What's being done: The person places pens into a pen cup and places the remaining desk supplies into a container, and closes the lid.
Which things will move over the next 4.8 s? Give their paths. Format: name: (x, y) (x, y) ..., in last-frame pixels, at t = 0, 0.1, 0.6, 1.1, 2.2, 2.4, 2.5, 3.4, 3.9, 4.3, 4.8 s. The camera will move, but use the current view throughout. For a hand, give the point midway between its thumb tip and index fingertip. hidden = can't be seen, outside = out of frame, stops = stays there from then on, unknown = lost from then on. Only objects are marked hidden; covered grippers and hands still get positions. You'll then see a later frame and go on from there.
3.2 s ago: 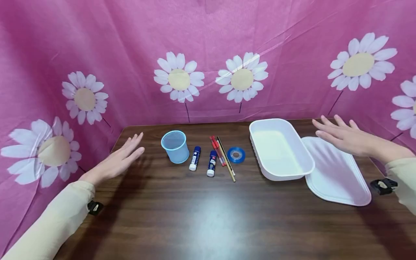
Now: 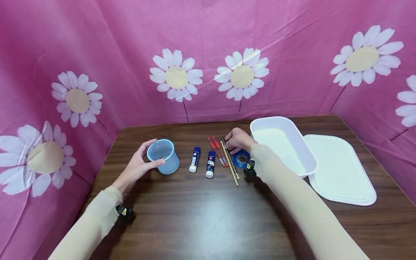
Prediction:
black pencil: (230, 158) (231, 159) (231, 158) (232, 153) (213, 155) (207, 151) (203, 151) (179, 130) (175, 134) (172, 139) (170, 142)
right hand: (229, 145) (229, 145) (227, 145) (228, 138) (211, 136) (208, 131) (207, 131) (191, 113) (186, 118) (179, 125) (176, 129)

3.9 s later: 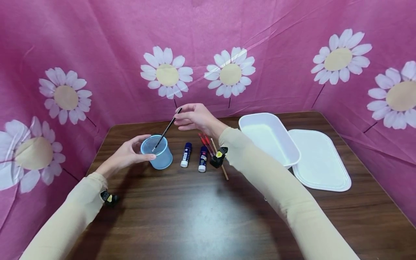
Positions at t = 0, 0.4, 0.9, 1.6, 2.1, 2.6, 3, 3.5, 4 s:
black pencil: (167, 129) (164, 135) (162, 138) (160, 140) stops
right hand: (177, 114) (171, 121) (168, 124) (161, 125) (159, 127) (159, 129) (169, 129) (190, 130) (205, 131)

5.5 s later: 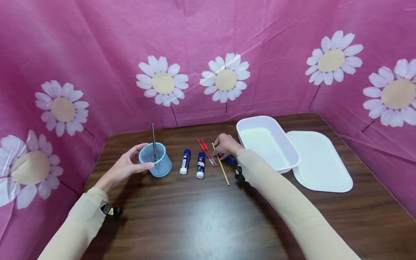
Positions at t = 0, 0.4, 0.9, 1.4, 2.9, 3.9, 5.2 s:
yellow pencil: (220, 164) (221, 164) (222, 164) (221, 162) (198, 161) (171, 154) (162, 136)
right hand: (218, 154) (219, 154) (218, 153) (217, 150) (189, 146) (171, 134) (167, 121)

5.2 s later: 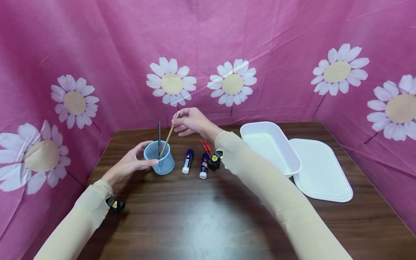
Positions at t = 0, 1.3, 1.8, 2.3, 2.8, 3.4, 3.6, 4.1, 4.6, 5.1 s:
yellow pencil: (169, 135) (167, 144) (165, 144) (162, 145) stops
red pen: (206, 149) (206, 149) (206, 149) (206, 149) (206, 149) (206, 149) (206, 149) (206, 149) (213, 155) (214, 154)
right hand: (174, 120) (166, 130) (168, 130) (167, 131) (171, 130) (200, 135) (208, 139) (212, 144) stops

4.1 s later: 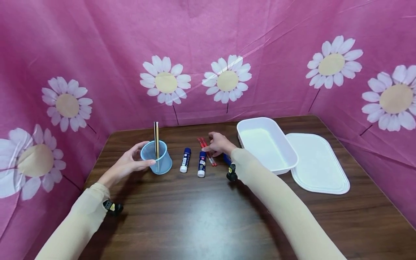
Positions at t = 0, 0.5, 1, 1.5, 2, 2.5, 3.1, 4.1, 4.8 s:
red pen: (205, 152) (206, 153) (208, 152) (209, 150) (211, 149) (211, 145) (197, 144) (187, 142) (174, 144)
right hand: (209, 142) (209, 146) (210, 145) (211, 144) (213, 142) (212, 137) (196, 133) (187, 129) (176, 128)

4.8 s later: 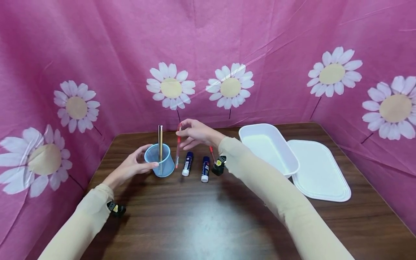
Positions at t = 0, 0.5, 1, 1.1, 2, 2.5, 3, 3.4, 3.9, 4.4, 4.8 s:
red pen: (178, 147) (168, 141) (166, 143) (166, 143) (163, 149) stops
right hand: (180, 131) (175, 126) (171, 127) (171, 127) (165, 136) (166, 139) (166, 140) (168, 140) (170, 139) (189, 133) (207, 138)

